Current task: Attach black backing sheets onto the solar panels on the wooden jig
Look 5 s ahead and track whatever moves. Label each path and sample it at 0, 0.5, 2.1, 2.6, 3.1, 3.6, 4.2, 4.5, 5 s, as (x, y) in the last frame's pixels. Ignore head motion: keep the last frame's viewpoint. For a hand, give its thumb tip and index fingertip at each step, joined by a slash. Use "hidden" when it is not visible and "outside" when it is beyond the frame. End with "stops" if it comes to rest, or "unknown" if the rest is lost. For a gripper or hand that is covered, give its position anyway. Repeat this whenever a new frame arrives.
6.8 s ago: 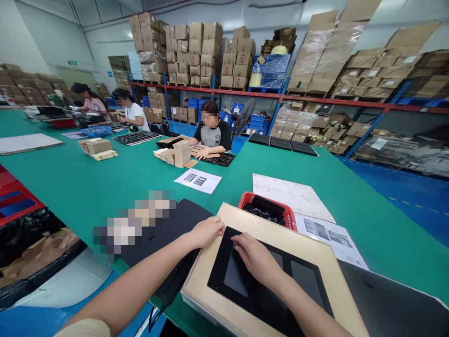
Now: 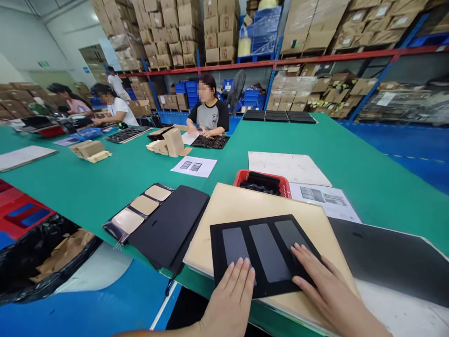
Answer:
left hand: (249, 303)/(255, 272) (215, 261)/(245, 243) (198, 198)/(191, 189) unknown
right hand: (295, 275)/(288, 249) (326, 278)/(307, 255) unknown

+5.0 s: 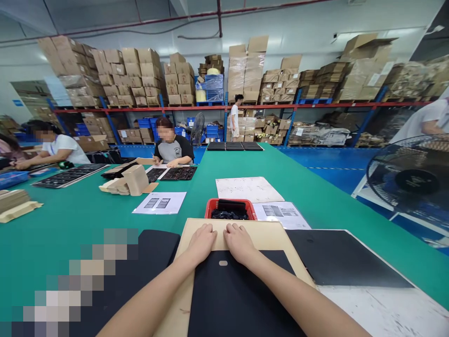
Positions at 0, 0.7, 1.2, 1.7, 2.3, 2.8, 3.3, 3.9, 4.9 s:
black three-cell solar panel: (244, 295) (244, 295) (244, 295) (244, 295) (245, 295) (251, 311) (252, 311) (252, 309) (250, 313)
small black oval insert: hidden (227, 229) (226, 232) (219, 243) (224, 242) (225, 271) (225, 274) (226, 272) (232, 266)
left hand: (214, 233)/(215, 240) (212, 236)/(214, 238) (199, 248)/(212, 244) (212, 246)/(216, 244) (212, 253)/(220, 253) (206, 291)/(224, 284) (207, 290)/(223, 284) (204, 287)/(222, 276) (206, 280)/(226, 270)
right hand: (230, 237)/(227, 237) (232, 237)/(226, 237) (230, 232)/(231, 234) (224, 243)/(223, 244) (229, 244)/(231, 249) (229, 267)/(231, 274) (230, 271)/(234, 277) (229, 271)/(234, 279) (236, 263)/(236, 268)

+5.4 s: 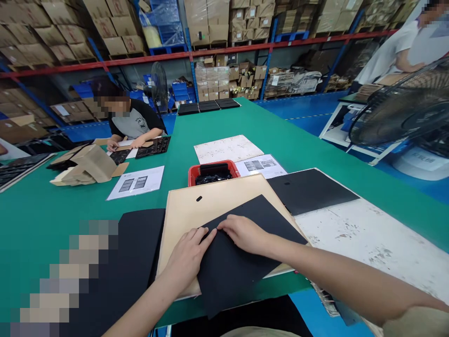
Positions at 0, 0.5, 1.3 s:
black three-cell solar panel: (243, 251) (237, 234) (241, 228)
small black oval insert: (216, 228) (213, 216) (221, 212)
left hand: (194, 246)/(216, 231) (204, 235)/(209, 218) (218, 264)/(217, 215)
right hand: (227, 230)/(218, 231) (230, 223)/(221, 216) (305, 220)/(302, 211)

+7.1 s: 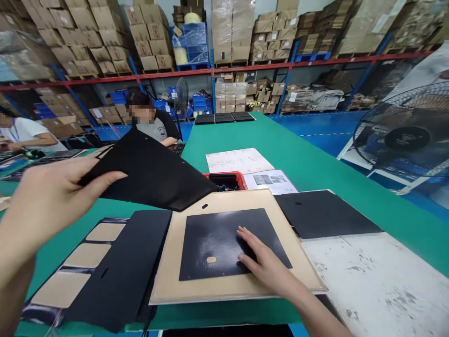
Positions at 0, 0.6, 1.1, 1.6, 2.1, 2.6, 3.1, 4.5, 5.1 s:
black three-cell solar panel: hidden (228, 213) (232, 238) (233, 238) (235, 237) (234, 239) (233, 239) (234, 244) (230, 242)
black backing sheet with oval hole: (232, 243) (230, 262) hidden hidden hidden hidden hidden hidden hidden
right hand: (241, 251)/(237, 230) (271, 229)/(271, 231) (270, 236)/(270, 240) (268, 237)/(274, 242) (269, 237)/(284, 243) (281, 239)/(288, 245) (279, 240)/(286, 244) (259, 231)/(265, 232) (196, 231)/(188, 227)

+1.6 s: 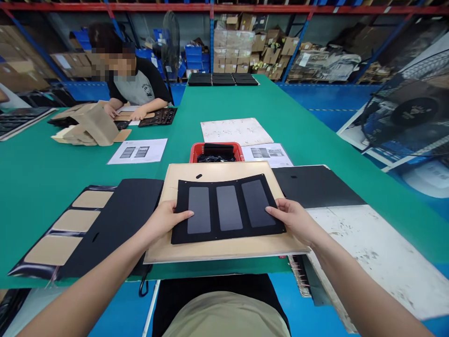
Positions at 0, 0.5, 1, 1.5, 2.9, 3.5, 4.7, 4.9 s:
right hand: (264, 207)/(269, 212) (265, 207)/(278, 213) (275, 209)/(281, 214) (272, 210)/(279, 214) (255, 202)/(261, 203) (189, 200)/(180, 196) (186, 263)/(181, 233) (239, 200)/(244, 183)

